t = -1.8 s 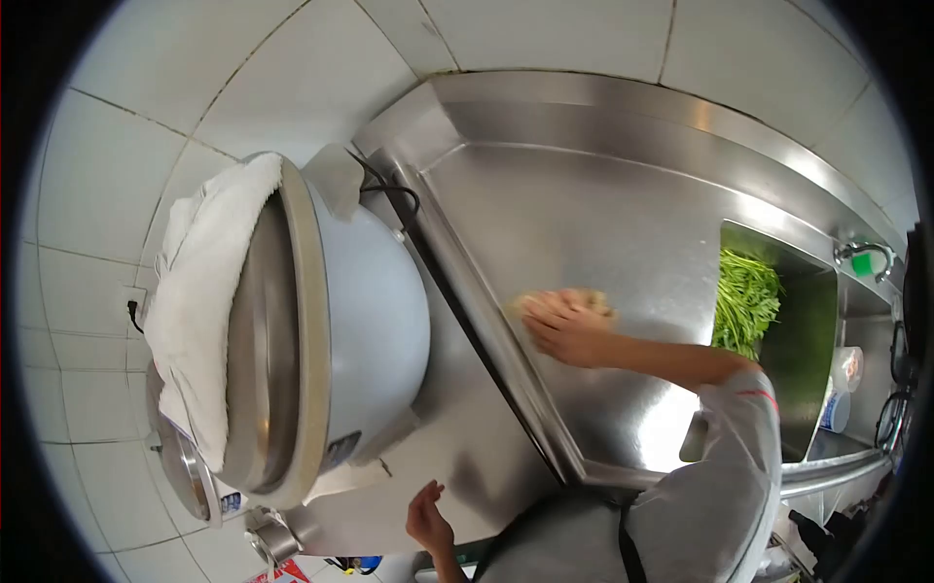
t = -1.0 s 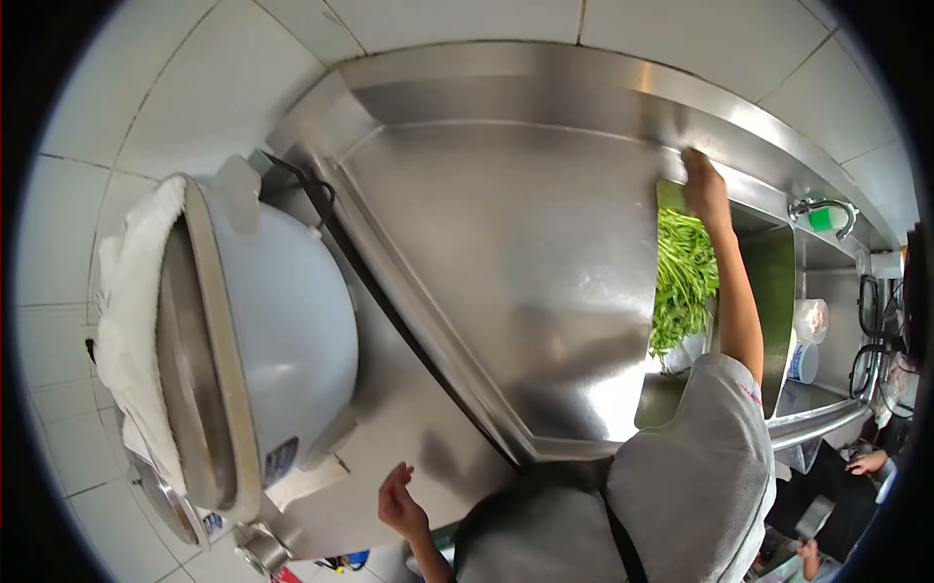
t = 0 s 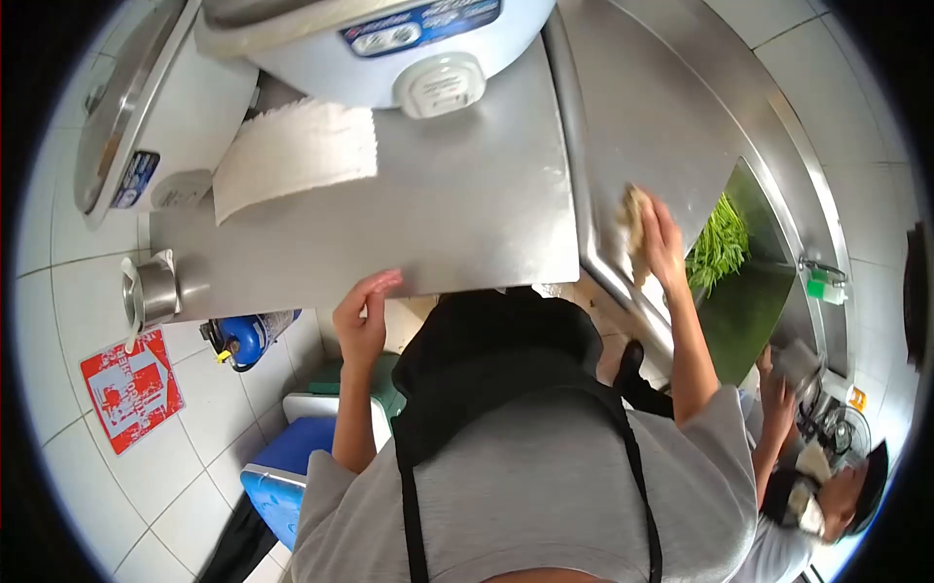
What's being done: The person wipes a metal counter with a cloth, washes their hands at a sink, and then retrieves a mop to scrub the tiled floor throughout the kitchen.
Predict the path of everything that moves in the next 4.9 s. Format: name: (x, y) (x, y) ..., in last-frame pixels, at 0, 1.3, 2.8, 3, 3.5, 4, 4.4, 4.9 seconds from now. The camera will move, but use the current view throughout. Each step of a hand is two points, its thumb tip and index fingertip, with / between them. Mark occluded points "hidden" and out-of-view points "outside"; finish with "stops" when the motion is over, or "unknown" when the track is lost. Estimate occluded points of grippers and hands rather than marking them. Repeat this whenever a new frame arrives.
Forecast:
yellowish-brown wiping cloth: (632, 226) (680, 378) (287, 289) (287, 262) hidden hidden hidden hidden
left hand: (377, 283)/(388, 273) (343, 430)/(347, 423) (337, 276)/(337, 262) (340, 277)/(339, 258) (349, 301)/(347, 292) (366, 313)/(365, 306) (362, 264)/(362, 257) (356, 278)/(357, 272)
right hand: (647, 204)/(637, 189) (675, 376)/(691, 364) (284, 294)/(283, 285) (286, 275)/(285, 257) (246, 281)/(237, 273) (377, 259)/(376, 246) (440, 247)/(444, 236) (378, 261)/(379, 251)

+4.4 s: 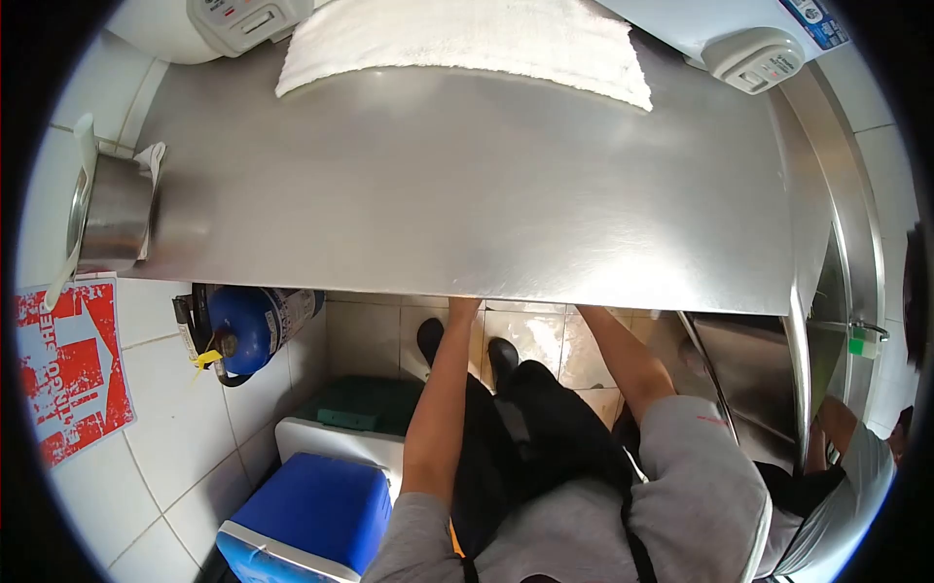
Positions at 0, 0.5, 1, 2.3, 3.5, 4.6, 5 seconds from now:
yellowish-brown wiping cloth: hidden hidden hidden (781, 381) (225, 189) (120, 284) (153, 286)
left hand: (476, 252)/(470, 243) (454, 272)/(450, 264) (444, 345)/(434, 329) (696, 383)/(694, 361) (281, 449)/(279, 417) (314, 487)/(303, 462) (334, 536)/(321, 520)
right hand: (568, 255)/(574, 242) (480, 256)/(482, 243) (563, 240)/(561, 236) (773, 392)/(773, 376) (208, 187)/(185, 158) (146, 298)/(150, 289) (138, 304)/(139, 307)

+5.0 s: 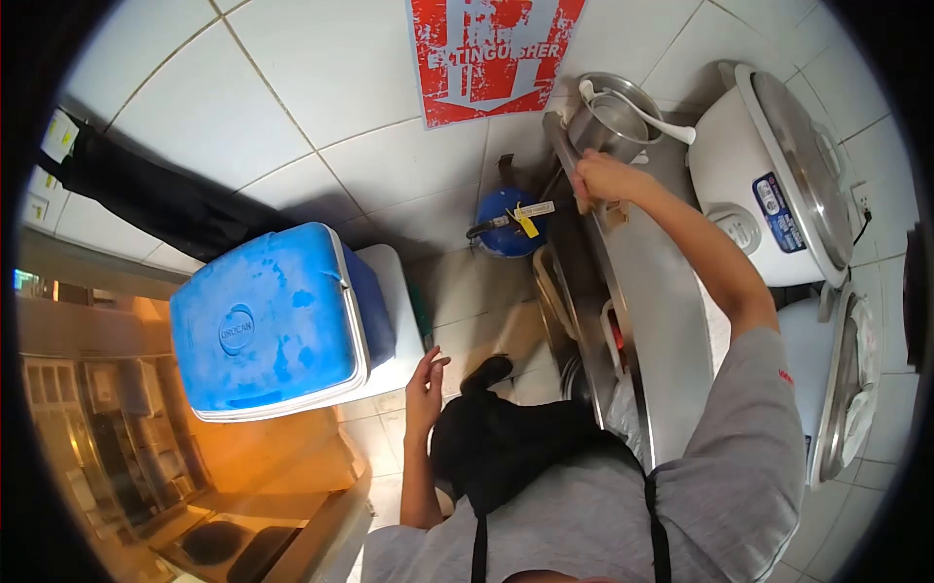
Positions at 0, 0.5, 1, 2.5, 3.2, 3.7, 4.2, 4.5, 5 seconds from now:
yellowish-brown wiping cloth: (601, 206) (596, 194) (597, 222) (644, 456) (640, 545) (676, 516) (703, 515) (711, 543) (710, 572)
left hand: (439, 363)/(438, 346) (469, 357)/(467, 339) (497, 323)/(496, 304) (599, 335)/(602, 322) (609, 384)/(614, 376) (690, 473)/(687, 479) (717, 504)/(713, 514) (720, 537)/(718, 537) (736, 527)/(723, 548)
right hand: (584, 186)/(576, 181) (575, 178)/(571, 171) (609, 255)/(598, 251) (634, 468)/(635, 461) (651, 546)/(658, 538) (679, 522)/(687, 515) (713, 518)/(728, 520) (706, 550)/(707, 544) (713, 581)/(715, 582)

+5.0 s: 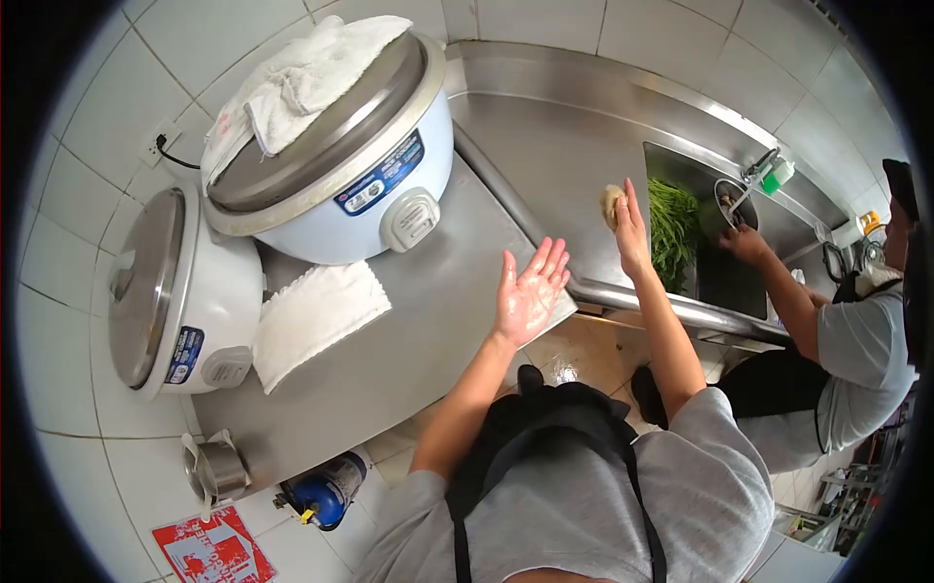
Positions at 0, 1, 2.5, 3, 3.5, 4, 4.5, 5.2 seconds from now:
yellowish-brown wiping cloth: (611, 206) (596, 234) stops
large steel colander: (470, 375) (470, 375) (456, 382) (456, 382) (477, 422) (490, 453) (476, 500) (459, 415)
left hand: (506, 247)/(554, 235) (475, 513)/(477, 511) (457, 407)/(451, 407) (470, 410)/(469, 411) (491, 452)/(488, 450) (507, 497)/(507, 495) (482, 574)/(479, 571) (432, 530)/(421, 517)
right hand: (627, 195)/(633, 177) (591, 349)/(595, 340) (489, 369)/(489, 375) (486, 384)/(484, 392) (486, 383)/(483, 387) (488, 389)/(499, 388) (540, 447)/(548, 434) (626, 228)/(620, 229)

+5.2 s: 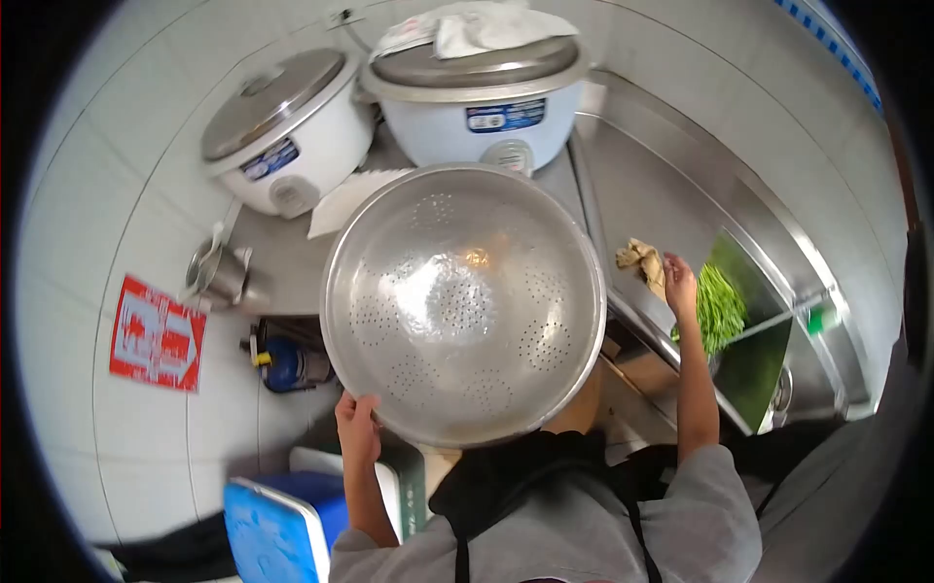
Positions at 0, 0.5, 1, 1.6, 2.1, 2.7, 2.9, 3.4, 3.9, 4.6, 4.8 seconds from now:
large steel colander: (463, 306) (370, 288) (366, 269) (684, 206) (658, 177) (658, 177) (658, 177) (658, 177) hidden hidden hidden
left hand: (372, 391)/(371, 375) (325, 378)/(325, 370) (289, 348)/(293, 341) (316, 313)/(324, 305) (324, 304)/(333, 297) (454, 369)/(467, 367) (529, 471)/(540, 471) outside outside outside (725, 577)/(726, 573)
right hand: (668, 258)/(664, 260) (636, 250)/(638, 247) (457, 314)/(456, 320) (683, 254)/(679, 255) (628, 219)/(622, 221) (487, 562)/(488, 569) (498, 566)/(495, 569) outside outside outside outside

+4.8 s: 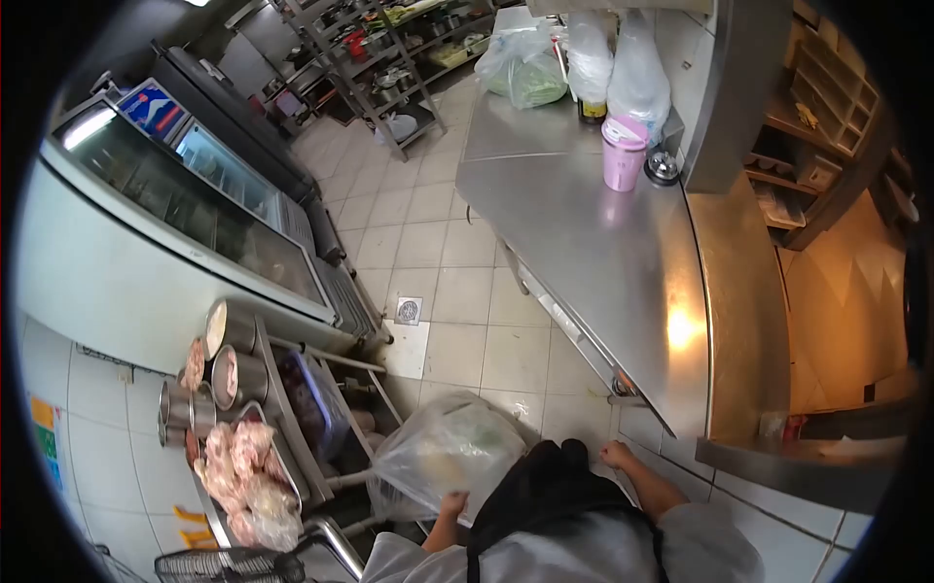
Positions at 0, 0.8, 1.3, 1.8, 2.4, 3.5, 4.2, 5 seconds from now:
left hand: (468, 487)/(466, 491) (377, 240)/(381, 245) (360, 265)/(360, 270) (363, 157)/(363, 160) (394, 115)/(394, 119) (466, 25)/(467, 27) outside outside
right hand: (597, 452)/(599, 449) (409, 208)/(414, 215) (388, 142)/(390, 145) (469, 135)/(472, 139) (468, 70)/(472, 74) (502, 2)/(505, 4) outside outside

